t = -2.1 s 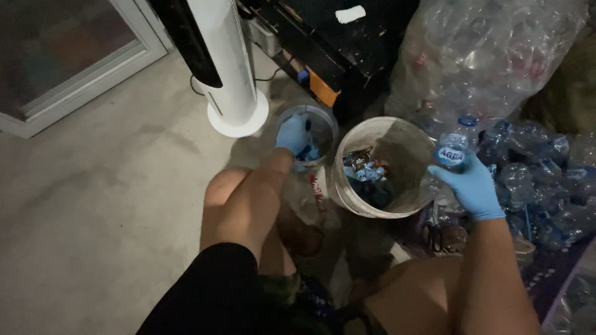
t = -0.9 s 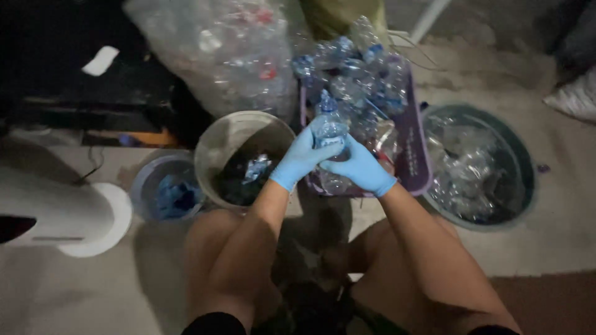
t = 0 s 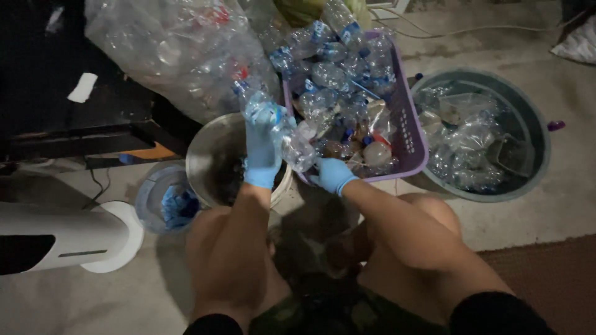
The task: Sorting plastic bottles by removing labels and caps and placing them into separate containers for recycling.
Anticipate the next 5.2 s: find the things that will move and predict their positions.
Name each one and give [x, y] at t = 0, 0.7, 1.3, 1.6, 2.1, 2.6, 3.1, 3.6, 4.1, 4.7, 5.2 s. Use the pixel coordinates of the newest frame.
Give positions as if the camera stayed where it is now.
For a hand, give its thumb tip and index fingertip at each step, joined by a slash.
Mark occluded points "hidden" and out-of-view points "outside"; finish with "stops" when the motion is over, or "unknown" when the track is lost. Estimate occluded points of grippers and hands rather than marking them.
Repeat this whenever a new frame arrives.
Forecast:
clear plastic Aqua bottle: [276, 126] [270, 123] [270, 126] [271, 126] [257, 121] [257, 122] [261, 121] [312, 127] [313, 133] stops
dark-handled scissors: [309, 177] [313, 155] [303, 162] [299, 159] [299, 145] [303, 165] [293, 166] stops
blue Aqua bottle label: [270, 117] [264, 113] [264, 114] [264, 113] [251, 111] [250, 112] [255, 112] [310, 122] stops
left hand: [266, 108]/[273, 102] [264, 103]/[264, 103] [267, 106]/[261, 103] [265, 103]/[262, 103] [249, 99]/[245, 96] [253, 101]/[242, 94] [253, 101]/[251, 95] [311, 130]/[286, 111] [309, 134]/[302, 132] [315, 138]/[304, 131] [304, 132]/[301, 132]
right hand: [309, 177]/[315, 167] [320, 163]/[309, 163] [307, 173]/[304, 175] [303, 170]/[304, 177] [306, 163]/[304, 153] [311, 177]/[314, 170] [309, 150]/[311, 144] [305, 150]/[314, 113] [307, 160]/[322, 111] [307, 159]/[322, 110] [301, 160]/[323, 113]

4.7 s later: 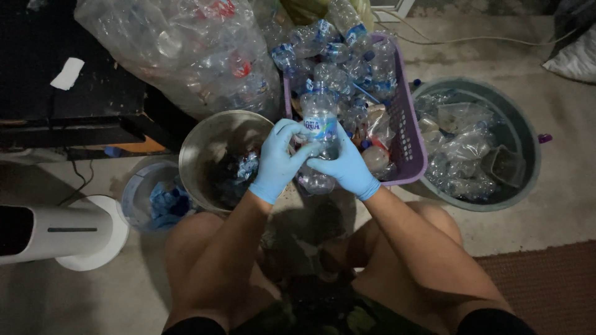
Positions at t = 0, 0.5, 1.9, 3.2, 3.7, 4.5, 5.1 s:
blue Aqua bottle label: [318, 126] [318, 127] [310, 124] [306, 127] [304, 126] [294, 130] [291, 127]
left hand: [320, 142]/[309, 134] [308, 135]/[305, 135] [304, 129]/[296, 123] [297, 127]/[294, 121] [297, 128]/[292, 116] [294, 127]/[290, 117] [293, 126]/[286, 119]
right hand: [310, 163]/[327, 113] [304, 164]/[328, 117] [301, 156]/[317, 116] [316, 154]/[310, 126] [323, 152]/[314, 127] [322, 143]/[323, 117] [322, 148]/[323, 118]

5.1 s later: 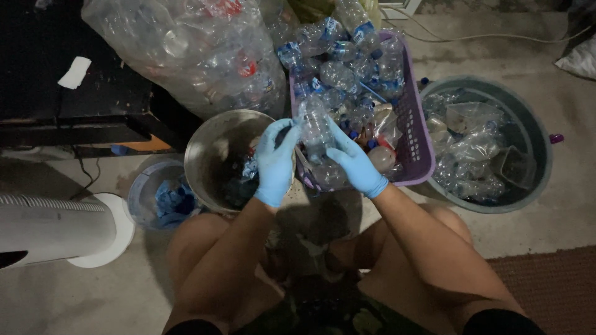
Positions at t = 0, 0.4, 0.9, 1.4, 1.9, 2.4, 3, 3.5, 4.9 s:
clear plastic Aqua bottle: [319, 138] [317, 136] [318, 134] [318, 136] [318, 135] [325, 127] [320, 128] [313, 154] [298, 150]
blue Aqua bottle label: [296, 128] [296, 128] [296, 126] [295, 126] [293, 126] [247, 146] [251, 154] hidden hidden
left hand: [299, 127]/[291, 119] [294, 126]/[288, 121] [296, 126]/[290, 118] [296, 129]/[290, 120] [295, 128]/[290, 120] [250, 143]/[248, 147] [258, 152]/[252, 157] [314, 131]/[311, 111] [323, 136]/[306, 128]
right hand: [327, 149]/[329, 118] [326, 149]/[329, 118] [327, 148]/[331, 114] [328, 148]/[332, 113] [326, 149]/[330, 113] [332, 143]/[334, 116] [329, 148]/[332, 122] [310, 168]/[299, 165] [297, 181]/[300, 170]

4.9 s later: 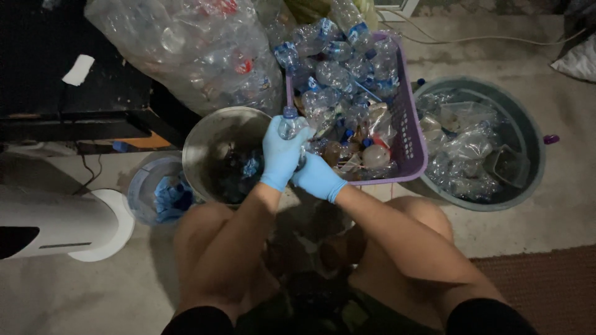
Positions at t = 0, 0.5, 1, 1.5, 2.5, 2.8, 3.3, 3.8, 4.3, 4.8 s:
clear plastic Aqua bottle: [293, 144] [302, 146] [293, 155] [298, 151] [305, 136] [337, 106] [434, 103] stops
crumpled clear plastic bag: [472, 146] [472, 146] [472, 146] [472, 146] [472, 146] [472, 146] [472, 146] [486, 138] stops
left hand: [316, 129]/[300, 121] [319, 124]/[313, 113] [309, 124]/[301, 122] [300, 126]/[296, 130] [311, 108]/[304, 107] [321, 125]/[311, 112] [311, 145]/[305, 136] [302, 148]/[297, 133] [306, 149]/[299, 136] [308, 149]/[302, 137]
right hand: [291, 174]/[295, 163] [284, 161]/[284, 161] [284, 183]/[283, 181] [298, 171]/[306, 157] [303, 160]/[313, 152] [335, 134]/[341, 122] [440, 109]/[439, 106] [464, 142]/[484, 149] [489, 155]/[495, 158] [479, 150]/[494, 149]

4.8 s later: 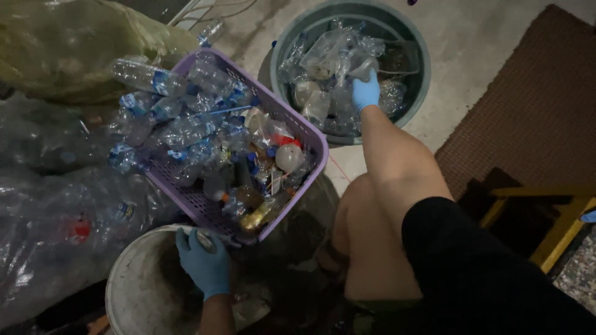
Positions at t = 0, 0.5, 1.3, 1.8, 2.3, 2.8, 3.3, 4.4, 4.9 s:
dark-handled scissors: [223, 239] [223, 239] [223, 239] [223, 239] [223, 239] [223, 239] hidden [225, 237] [174, 289]
clear plastic Aqua bottle: hidden hidden [185, 168] [197, 162] [155, 188] [164, 247] [166, 285] [145, 295] [131, 296]
crumpled clear plastic bag: [354, 70] [349, 73] [341, 93] stops
left hand: [211, 235]/[197, 229] [196, 238]/[194, 233] [200, 242]/[174, 233] [203, 241]/[178, 234] [202, 236]/[178, 231] [165, 232]/[161, 221] [172, 264]/[134, 255] [106, 293]/[118, 277] [95, 297]/[95, 277]
right hand: [357, 80]/[369, 65] [341, 83]/[343, 86] [181, 158]/[185, 175] [194, 148]/[190, 160] [142, 177]/[149, 188] [184, 281]/[168, 247] [181, 331]/[175, 299] [237, 249]/[231, 234] [180, 300]/[176, 298]

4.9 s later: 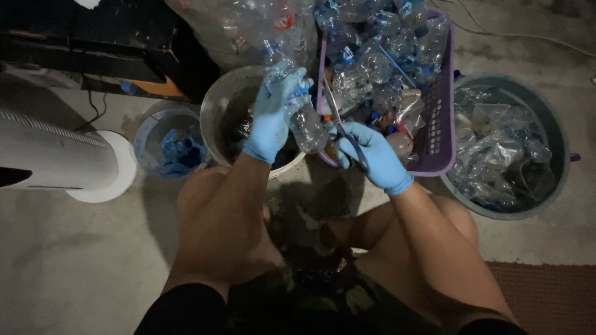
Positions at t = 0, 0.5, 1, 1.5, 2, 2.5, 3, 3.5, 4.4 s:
dark-handled scissors: [341, 128] [328, 146] [327, 149] [327, 149] [327, 150] [332, 133] [324, 140] [324, 137] hidden
clear plastic Aqua bottle: [294, 100] [287, 96] [292, 101] [294, 105] [296, 103] [282, 95] [284, 98] [295, 101] [345, 111]
left hand: [295, 73]/[287, 62] [287, 76]/[279, 58] [297, 77]/[290, 64] [291, 80]/[289, 72] [296, 78]/[291, 70] [282, 73]/[274, 65] [283, 74]/[282, 69] [290, 79]/[292, 71] [347, 119]/[336, 103]
right hand: [336, 139]/[328, 134] [331, 161]/[319, 160] [327, 163]/[315, 161] [322, 163]/[313, 156] [320, 164]/[317, 161] [331, 145]/[338, 138] [322, 153]/[326, 141] [327, 137]/[333, 124] [338, 128]/[362, 87]

